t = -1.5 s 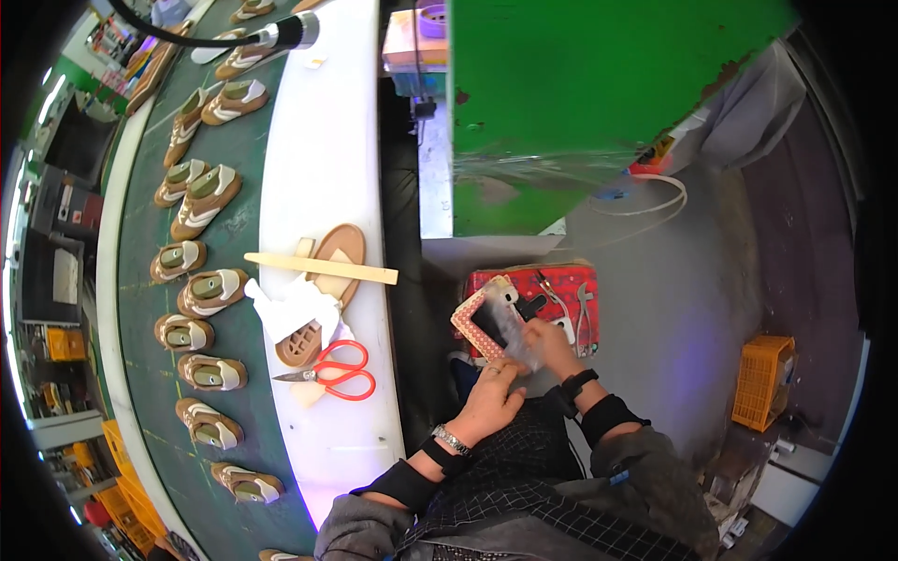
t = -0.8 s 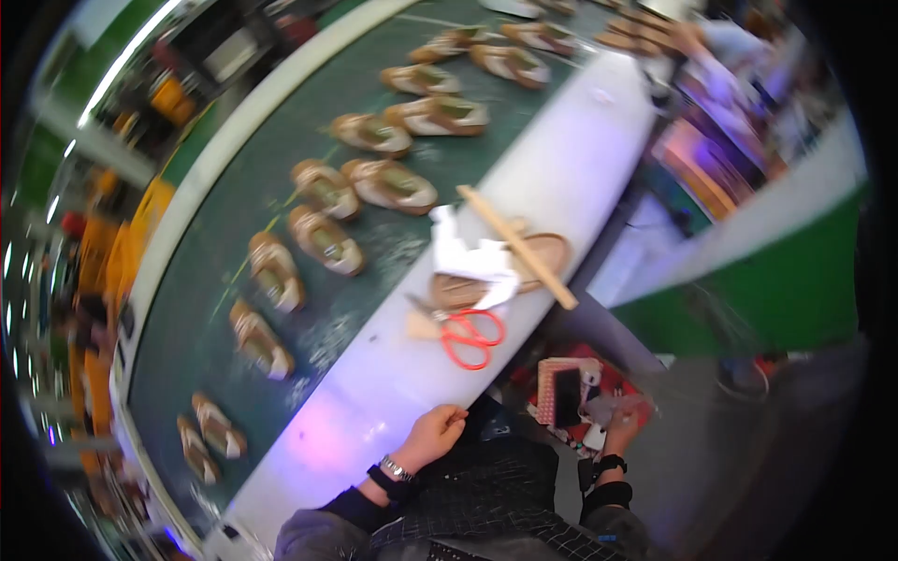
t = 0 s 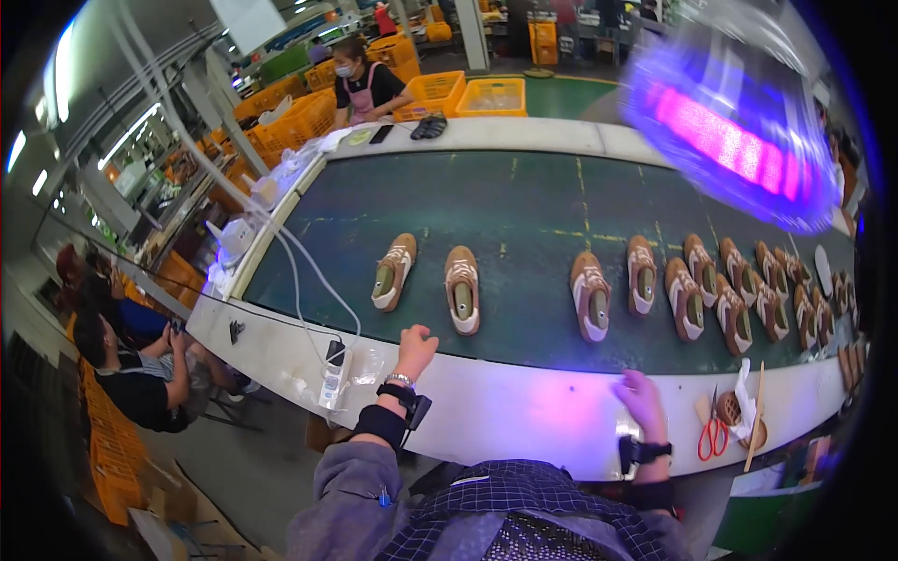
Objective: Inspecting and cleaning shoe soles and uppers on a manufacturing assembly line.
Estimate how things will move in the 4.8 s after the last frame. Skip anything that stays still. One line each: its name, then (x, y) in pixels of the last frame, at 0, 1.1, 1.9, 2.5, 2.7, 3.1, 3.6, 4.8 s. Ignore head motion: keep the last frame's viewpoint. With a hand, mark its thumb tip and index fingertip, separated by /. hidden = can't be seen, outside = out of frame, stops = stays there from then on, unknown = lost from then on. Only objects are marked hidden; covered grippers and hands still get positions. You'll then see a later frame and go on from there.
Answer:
brown sneaker with white laces: (394, 272) (390, 261) (431, 386) (428, 402) (428, 400) (422, 404) stops
brown sneaker with white laces: (462, 289) (466, 290) (477, 380) (475, 404) stops
brown sneaker with white laces: (589, 296) (589, 296) (589, 296) (589, 296) (589, 296) (568, 288) (569, 291) (549, 376)
left hand: (432, 341)/(423, 333) (396, 279)/(381, 276) (441, 412)/(426, 401) (439, 424)/(419, 402) (445, 424)/(418, 402) (472, 429)/(437, 396) unknown
right hand: (613, 391)/(626, 375) (468, 304)/(485, 281) (490, 376)/(487, 368) (481, 416)/(473, 412) (504, 389)/(504, 368) (558, 294)/(575, 266) (571, 297)/(592, 273) (556, 407)/(567, 371)

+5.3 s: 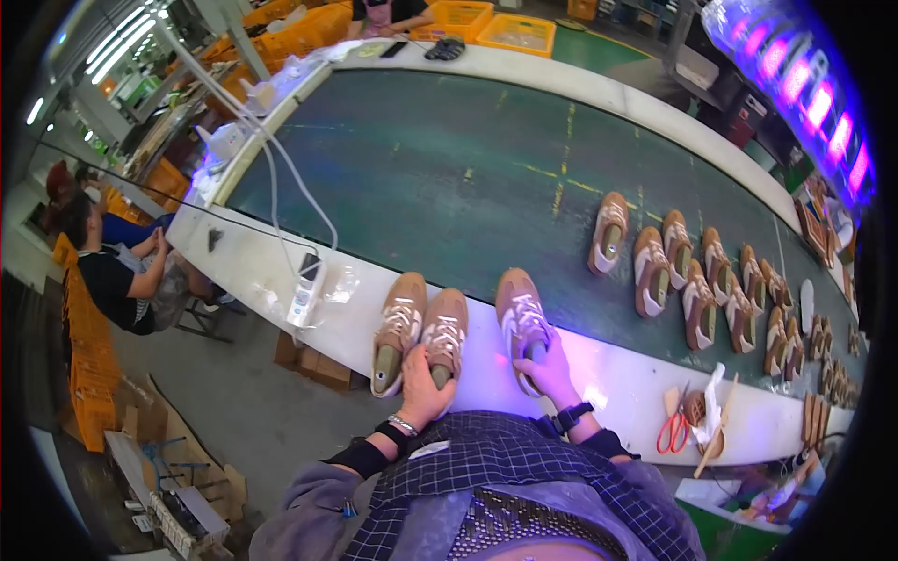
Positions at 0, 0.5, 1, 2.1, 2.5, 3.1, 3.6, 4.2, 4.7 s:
brown sneaker with white laces: (523, 328) (487, 345) (490, 336) (495, 335) (495, 335) (495, 335) (507, 340) (511, 347) (497, 325)
brown sneaker with white laces: (608, 233) (608, 233) (608, 233) (585, 241) (597, 236) (573, 331) (559, 340) (563, 368) (580, 335)
left hand: (452, 381)/(427, 348) (461, 360)/(434, 324) (479, 374)/(456, 332) (479, 380)/(458, 341) unknown
right hand: (520, 365)/(549, 328) (499, 359)/(507, 327) (508, 350)/(507, 327) (578, 233)/(590, 224) (589, 232)/(604, 222) (582, 354)/(590, 331) (554, 364)/(568, 330) (489, 328)/(484, 284) (589, 380)/(580, 324)

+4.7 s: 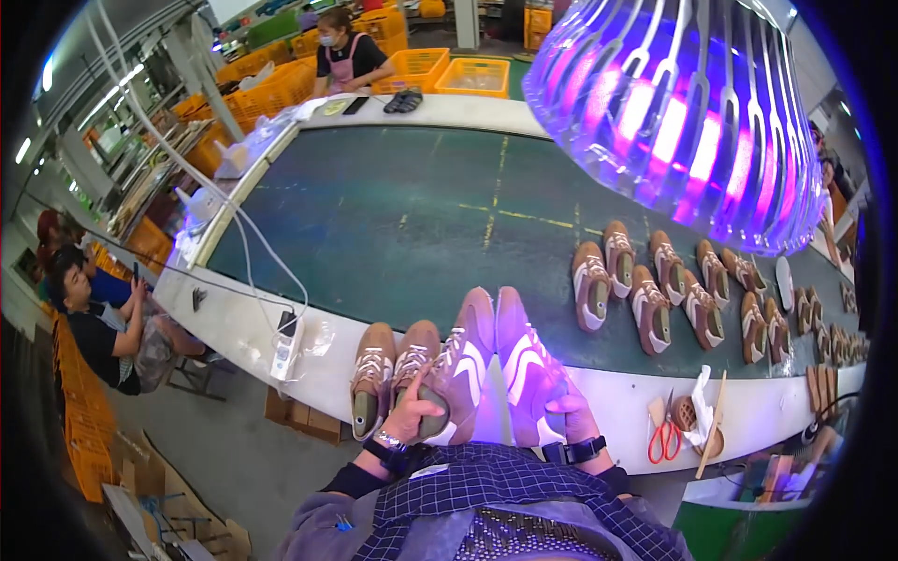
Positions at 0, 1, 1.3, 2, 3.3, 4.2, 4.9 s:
brown sneaker with white laces: (459, 367) (478, 354) (476, 350) hidden (492, 333) (480, 338) (495, 331)
brown sneaker with white laces: (528, 367) (545, 365) (549, 375) hidden (574, 356) (544, 373) (576, 373)
left hand: (440, 411)/(438, 366) (477, 399)/(451, 359) (452, 384)/(458, 331) (457, 386)/(469, 356) (507, 391)/(449, 323) (497, 396)/(455, 319) (510, 394)/(469, 316)
right hand: (556, 407)/(543, 355) (531, 406)/(557, 355) (566, 389)/(563, 340) (591, 420)/(575, 353) (519, 399)/(594, 344) (507, 413)/(595, 362) (516, 415)/(606, 349)

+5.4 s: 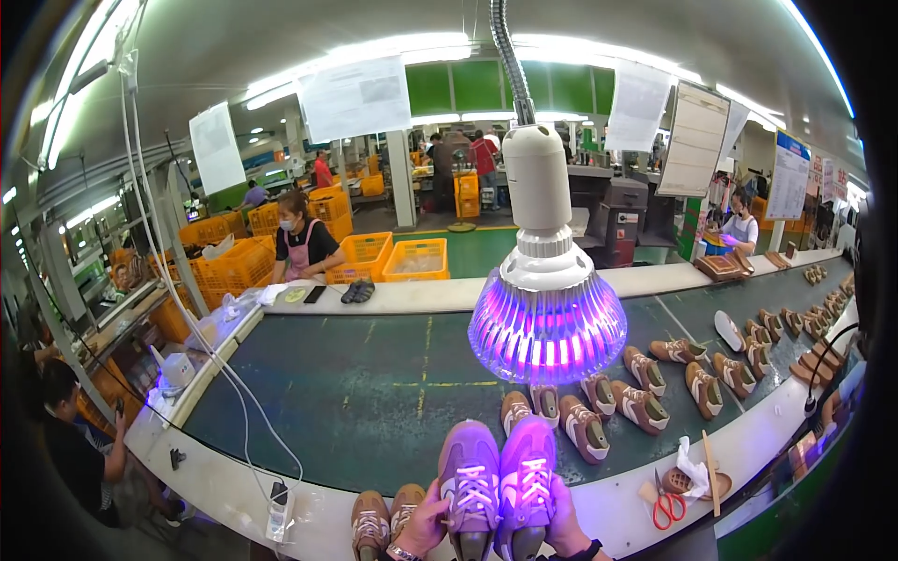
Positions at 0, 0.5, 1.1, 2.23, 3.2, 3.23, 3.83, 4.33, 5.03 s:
brown sneaker with white laces: (469, 485) (461, 496) (440, 488) (439, 486) (460, 507) (461, 511) (470, 538) (470, 538) hidden
brown sneaker with white laces: (526, 485) (516, 498) (541, 471) (557, 471) (567, 490) (569, 494) (604, 510) (591, 513) (594, 494)
brown sneaker with white laces: (516, 411) (516, 411) (516, 411) (516, 411) (516, 411) (516, 411) (514, 418) (512, 423) (500, 426)
left hand: (447, 499)/(455, 477) (440, 505)/(448, 488) (424, 492)/(432, 474) (430, 487)/(433, 478) (445, 500)/(453, 493) (448, 504)/(457, 498) (441, 527)/(441, 521) (512, 440)/(497, 438) (492, 435)/(478, 426)
right hand: (558, 476)/(533, 473) (533, 487)/(509, 482) (556, 482)/(534, 468) (564, 470)/(554, 462) (585, 478)/(566, 473) (589, 480)/(567, 477) (626, 494)/(600, 500) (611, 507)/(588, 510) (612, 460)/(583, 468)

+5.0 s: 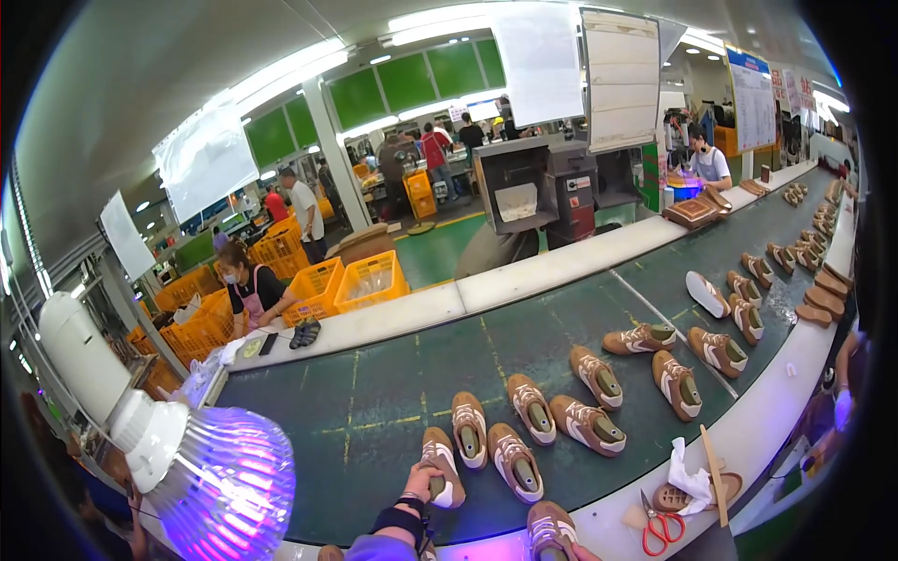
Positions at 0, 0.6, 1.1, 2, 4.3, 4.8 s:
brown sneaker with white laces: (553, 533) (505, 526) (473, 558) outside hidden hidden
brown sneaker with white laces: (442, 466) outside outside outside outside outside
left hand: (441, 472)/(430, 461) outside/(382, 536) outside/(363, 560) outside/(387, 552) outside/(393, 557) outside/(394, 548)
right hand: (570, 496)/(539, 503) (546, 525)/(489, 541) (502, 560)/outside outside/(453, 554) unknown

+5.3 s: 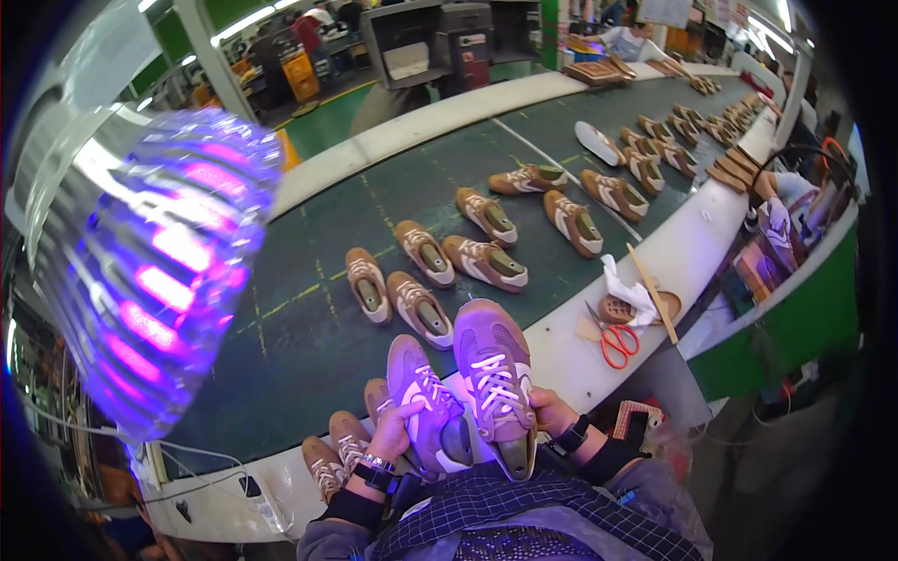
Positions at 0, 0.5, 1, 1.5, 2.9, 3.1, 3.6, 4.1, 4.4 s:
brown sneaker with white laces: (497, 386) (520, 398) (520, 375) (512, 379) (501, 373) (506, 368) (511, 361) (522, 382) (521, 387)
brown sneaker with white laces: (427, 404) (456, 393) stops
small beige rubber cleaning pad: (588, 330) (588, 330) (586, 320) (584, 310) (494, 322) (501, 324) (523, 318) (519, 336) (528, 337)
left hand: (421, 403)/(426, 385) (468, 360)/(473, 332) (513, 382)/(500, 328) (516, 380)/(490, 342) (493, 355)/(495, 341) (510, 357)/(498, 338) (533, 362)/(506, 337) (549, 382)/(517, 356) (561, 386)/(533, 356)
right hand: (523, 399)/(492, 386) (551, 409)/(508, 402) (566, 347)/(565, 324) (582, 315)/(585, 309) (492, 329)/(490, 338) (495, 337)/(497, 341) (520, 329)/(514, 328) (524, 337)/(504, 349) (534, 341)/(517, 356)

